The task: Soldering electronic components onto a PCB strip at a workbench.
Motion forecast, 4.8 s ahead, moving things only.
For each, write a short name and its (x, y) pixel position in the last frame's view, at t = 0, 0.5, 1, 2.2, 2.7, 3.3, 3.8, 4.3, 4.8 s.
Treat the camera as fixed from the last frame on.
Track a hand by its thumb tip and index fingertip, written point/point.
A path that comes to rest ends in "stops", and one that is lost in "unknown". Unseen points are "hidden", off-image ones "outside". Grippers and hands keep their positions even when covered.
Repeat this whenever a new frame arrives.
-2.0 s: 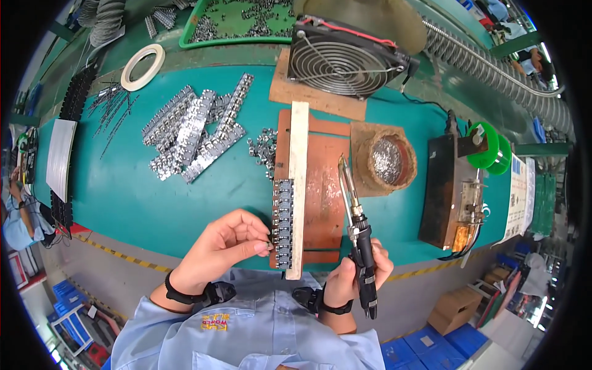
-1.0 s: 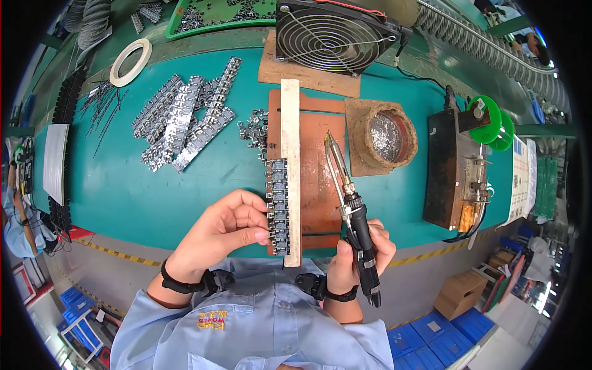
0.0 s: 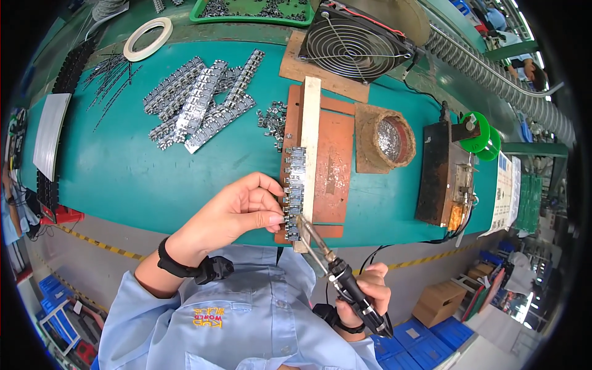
black soldering iron: (343, 280) (336, 280) (341, 275) (371, 270) (398, 206) (396, 204) stops
tiny metal component: hidden hidden hidden hidden hidden (289, 131) (287, 166) (280, 246) (284, 231)
left hand: (279, 218)/(281, 196) (278, 219)/(278, 198) (280, 216)/(279, 198) (286, 218)/(280, 206) (288, 216)/(283, 205) (277, 138)/(281, 125) (273, 173)/(278, 162) (275, 248)/(274, 241) (280, 232)/(278, 227)
right hand: (332, 304)/(363, 284) (323, 304)/(353, 285) (331, 296)/(359, 279) (363, 295)/(384, 272) (385, 225)/(405, 212) (383, 224)/(405, 209) (377, 224)/(398, 210) stops

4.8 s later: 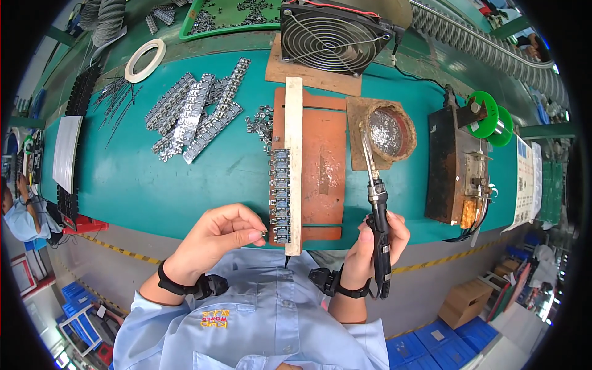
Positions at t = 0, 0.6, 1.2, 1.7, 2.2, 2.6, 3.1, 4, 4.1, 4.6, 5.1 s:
black soldering iron: (378, 205) (381, 202) (359, 251) (315, 288) (315, 289) (322, 291) (324, 290) (379, 251) (341, 284) (323, 295) (324, 295)
tiny metal component: (264, 234) (278, 230) (269, 231) (264, 231) (260, 232) (265, 233) stops
left hand: (259, 235)/(258, 230) (272, 228)/(273, 206) (263, 229)/(265, 204) (257, 231)/(260, 209) (255, 230)/(258, 213) (261, 229)/(262, 212) (261, 230)/(264, 211) (265, 230)/(266, 211) (264, 229)/(265, 210) (261, 234)/(262, 218) (260, 235)/(262, 221)
right hand: (363, 229)/(388, 213) (366, 227)/(391, 211) (347, 279)/(378, 256) (307, 311)/(329, 298) (307, 310)/(331, 296) (316, 313)/(337, 299) (316, 314)/(339, 297) (359, 273)/(389, 260) (335, 305)/(365, 286) (314, 314)/(336, 301) (316, 320)/(341, 300)

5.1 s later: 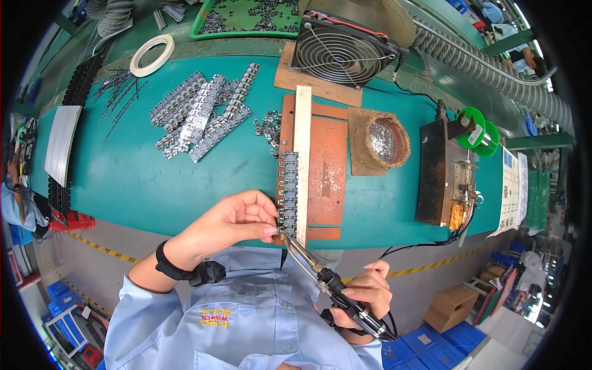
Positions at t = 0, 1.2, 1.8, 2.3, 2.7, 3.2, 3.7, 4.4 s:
black soldering iron: (333, 287) (386, 205) (386, 200) (384, 202) (378, 204) stops
tiny metal component: hidden hidden (274, 130) (269, 136) (263, 219) (271, 241) (280, 239) (286, 235)
left hand: (272, 230)/(273, 218) (276, 219)/(275, 221) (266, 136)/(269, 124) (255, 141)/(260, 134) (254, 221)/(258, 214) (263, 243)/(264, 237) (274, 240)/(272, 228) (281, 234)/(277, 218)
right hand: (327, 311)/(349, 291) (371, 227)/(395, 210) (370, 221)/(395, 207) (366, 221)/(393, 208) (361, 223)/(387, 212) (360, 225)/(384, 212) (362, 225)/(383, 211) (364, 223)/(386, 210)

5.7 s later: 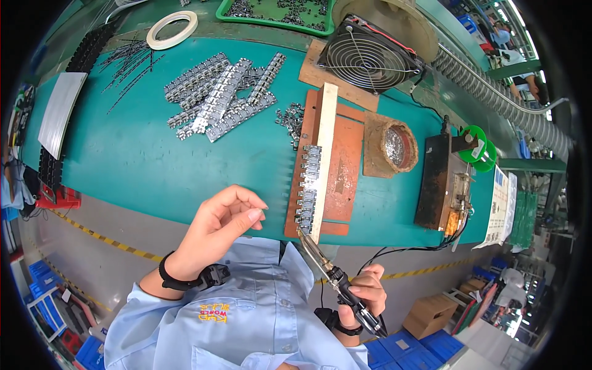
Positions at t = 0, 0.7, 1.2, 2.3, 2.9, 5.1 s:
black soldering iron: (339, 282) (397, 222) (349, 233) (346, 225) (377, 220) (343, 282)
tiny metal component: hidden (281, 240) (325, 266) (324, 259) (307, 225) hidden
left hand: (258, 213)/(262, 210) (278, 238)/(276, 232) (316, 267)/(318, 257) (315, 260)/(313, 251) (302, 222)/(298, 212) unknown
right hand: (336, 304)/(356, 288) (377, 238)/(403, 231) (324, 270)/(353, 252) (324, 260)/(351, 241) (351, 254)/(376, 237) (342, 308)/(354, 283)

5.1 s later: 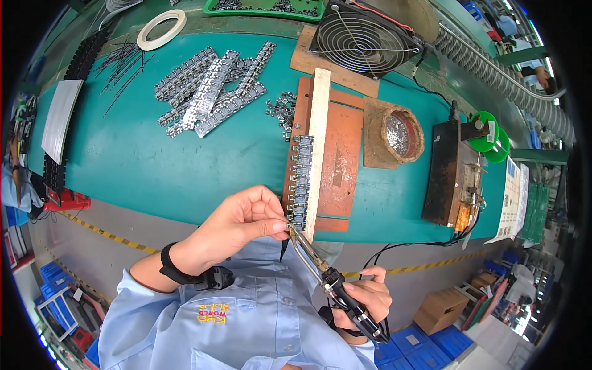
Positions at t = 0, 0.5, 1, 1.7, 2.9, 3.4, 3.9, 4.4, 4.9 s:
black soldering iron: (336, 285) (335, 285) (405, 208) (362, 205) (379, 224) (378, 221) (380, 219) (375, 235) (406, 211)
PCB strip with soldered components: (301, 182) (301, 182) (301, 182) (305, 184) (334, 165) (331, 164) (298, 164) outside outside
right hand: (332, 313)/(348, 285) (330, 308)/(347, 286) (389, 223)/(421, 209) (323, 233)/(348, 213) (351, 240)/(372, 223) (348, 237)/(369, 223) (352, 242)/(373, 222) (348, 253)/(369, 236) (381, 232)/(400, 216)

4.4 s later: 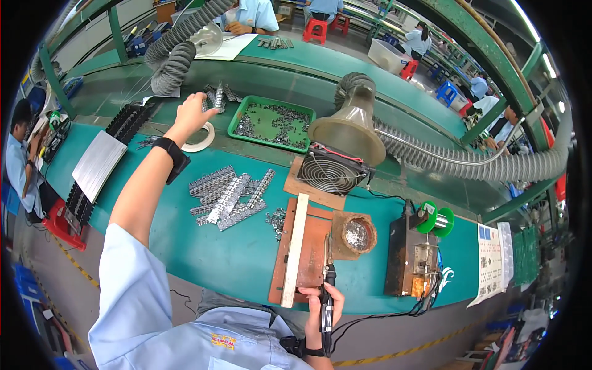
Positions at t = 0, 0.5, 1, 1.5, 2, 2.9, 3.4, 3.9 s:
black soldering iron: (328, 285) (348, 271) (350, 271) (340, 263) (347, 292) (350, 280) (350, 267) (352, 262)
shiny PCB strip: (229, 198) (238, 195) (234, 201) (229, 209) (271, 258) (278, 255) (286, 260) (286, 261)
left hand: (218, 114)/(210, 102) (245, 190)/(239, 176) (245, 188)/(244, 176) (232, 201)/(239, 195) (259, 259)/(257, 254) (270, 254)/(268, 245) (291, 248)/(289, 240) (299, 248)/(295, 240)
right hand: (313, 295)/(325, 286) (333, 284)/(345, 275) (335, 282)/(346, 274) (328, 280)/(339, 270) (331, 307)/(346, 295) (335, 292)/(346, 282) (336, 278)/(348, 271) (336, 274)/(347, 267)

